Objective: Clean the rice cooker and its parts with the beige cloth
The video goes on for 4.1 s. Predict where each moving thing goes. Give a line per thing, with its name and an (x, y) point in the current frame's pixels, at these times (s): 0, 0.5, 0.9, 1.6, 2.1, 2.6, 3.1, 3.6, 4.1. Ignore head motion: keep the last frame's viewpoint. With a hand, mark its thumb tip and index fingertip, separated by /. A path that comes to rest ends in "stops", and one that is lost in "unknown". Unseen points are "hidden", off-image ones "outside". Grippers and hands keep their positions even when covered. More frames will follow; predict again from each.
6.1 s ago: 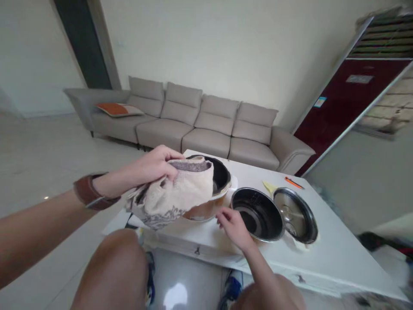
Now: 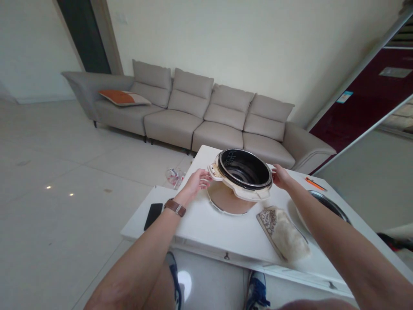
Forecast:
black inner pot: (245, 169) (245, 169) (245, 169) (245, 169) (252, 170) (259, 175) (257, 175) (250, 173) (260, 175)
rice cooker body: (237, 187) (238, 186) (242, 186) (242, 187) (242, 187) (252, 192) (250, 193) (243, 192) (251, 191)
left hand: (206, 173)/(210, 176) (207, 170)/(211, 170) (205, 166)/(207, 167) (204, 167)/(209, 166) (202, 167)/(208, 167) (217, 185)/(227, 187) (215, 185)/(222, 189) (242, 212)/(244, 212) (257, 207)/(262, 221)
right hand: (272, 166)/(270, 167) (265, 202)/(265, 199) (266, 203)/(266, 201) (261, 200)/(264, 202) (267, 200)/(265, 201) (288, 193)/(287, 200) (283, 191)/(272, 193) (278, 172)/(272, 177) unknown

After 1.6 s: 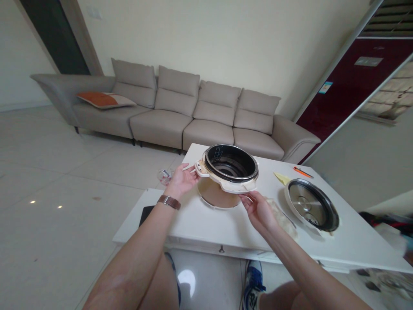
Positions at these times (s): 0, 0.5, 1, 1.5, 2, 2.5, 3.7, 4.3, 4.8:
black inner pot: (231, 163) (232, 163) (241, 167) (239, 167) (233, 166) (242, 167) (239, 168) (231, 170) (228, 172)
rice cooker body: (226, 181) (227, 181) (238, 185) (235, 186) (228, 185) (236, 184) (237, 187) (227, 189) (224, 189)
left hand: (191, 164)/(196, 163) (189, 164)/(196, 164) (204, 181)/(213, 182) (201, 182)/(209, 184) (227, 204)/(229, 204) (243, 199)/(248, 212) (217, 137)/(215, 143) (183, 157)/(185, 160) (184, 167)/(187, 167)
right hand: (248, 192)/(250, 194) (254, 191)/(252, 192) (275, 183)/(274, 189) (269, 181)/(259, 184) (264, 163)/(258, 169) unknown

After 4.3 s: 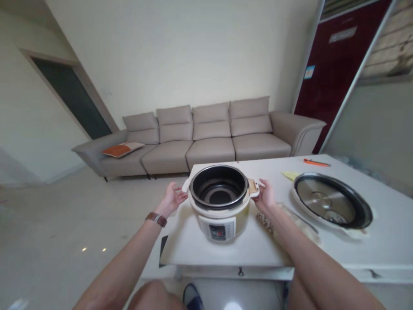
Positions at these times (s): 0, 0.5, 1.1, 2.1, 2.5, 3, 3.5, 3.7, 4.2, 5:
rice cooker lid: (331, 203) (331, 203) (331, 203) (331, 203) (331, 203) (327, 201) (324, 200) (321, 197) (321, 196) (318, 195)
left hand: (177, 185)/(179, 187) (179, 194)/(182, 193) (180, 194)/(183, 195) (183, 195)/(186, 196) (188, 195)/(190, 195) (184, 196)/(188, 195) (184, 197)/(188, 195) (183, 198)/(188, 196) (187, 199)/(190, 196) (188, 200)/(191, 197)
right hand: (256, 181)/(254, 187) (260, 182)/(260, 192) (266, 192)/(259, 199) (270, 188)/(262, 195) (269, 193)/(264, 196) (352, 214)/(363, 211) (353, 226)/(355, 221) (353, 220)/(356, 219) (346, 215)/(349, 214) (347, 211)/(350, 208)

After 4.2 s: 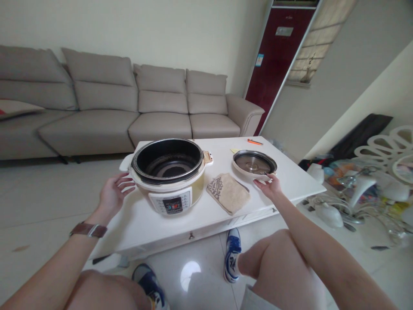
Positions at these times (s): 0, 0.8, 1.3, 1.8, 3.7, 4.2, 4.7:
rice cooker lid: (254, 165) (253, 165) (254, 165) (254, 164) (217, 127) (150, 112) (95, 92)
left hand: (123, 178)/(128, 174) (124, 179)/(129, 176) (127, 179)/(130, 177) (130, 180)/(132, 177) (183, 169)/(184, 155) (160, 156)/(146, 158) (151, 142)/(131, 134)
right hand: (266, 176)/(267, 175) (267, 174)/(268, 172) (268, 174)/(270, 173) (269, 174)/(271, 174) (248, 153)/(241, 140) (212, 148)/(192, 143) (212, 147)/(190, 156)

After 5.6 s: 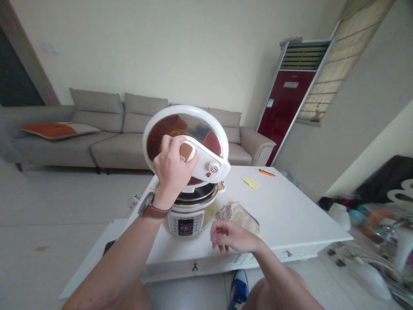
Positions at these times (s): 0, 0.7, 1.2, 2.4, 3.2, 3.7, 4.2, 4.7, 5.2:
rice cooker lid: (186, 148) (189, 164) (195, 178) (187, 181) (189, 179) (188, 181) stops
left hand: (193, 151)/(186, 142) (195, 150)/(189, 144) (200, 163)/(192, 161) (138, 181)/(137, 180) (129, 185)/(130, 184) (138, 184)/(141, 184) (146, 184)/(148, 185) stops
right hand: (212, 243)/(215, 242) (215, 183)/(220, 169) (220, 184)/(223, 175) (183, 161)/(193, 159) (188, 167)/(186, 160) (193, 172)/(186, 167) (186, 173)/(183, 166) (178, 166)/(186, 166) (180, 168)/(186, 167)

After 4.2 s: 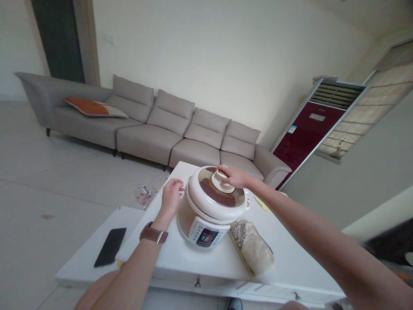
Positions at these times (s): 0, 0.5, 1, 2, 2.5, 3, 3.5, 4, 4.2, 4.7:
rice cooker body: (206, 223) (206, 223) (206, 223) (206, 223) (206, 223) (206, 223) (214, 213) (219, 206) stops
rice cooker lid: (217, 191) (217, 192) (216, 192) (217, 192) (218, 186) (220, 184) (219, 184) (225, 180) stops
left hand: (182, 184)/(183, 185) (184, 185)/(184, 185) (183, 187)/(182, 186) (182, 188)/(181, 187) (184, 189)/(182, 185) (187, 191)/(188, 188) (189, 187)/(190, 185) (195, 180)/(197, 180) (195, 180)/(199, 180) (197, 202)/(197, 201)
right hand: (220, 182)/(215, 175) (212, 174)/(216, 174) (213, 176)/(216, 175) (213, 178)/(215, 175) (215, 174)/(216, 170) (250, 181)/(250, 181) (246, 193)/(245, 200) (248, 186)/(247, 193) (251, 188)/(246, 193) (257, 235)/(260, 235)

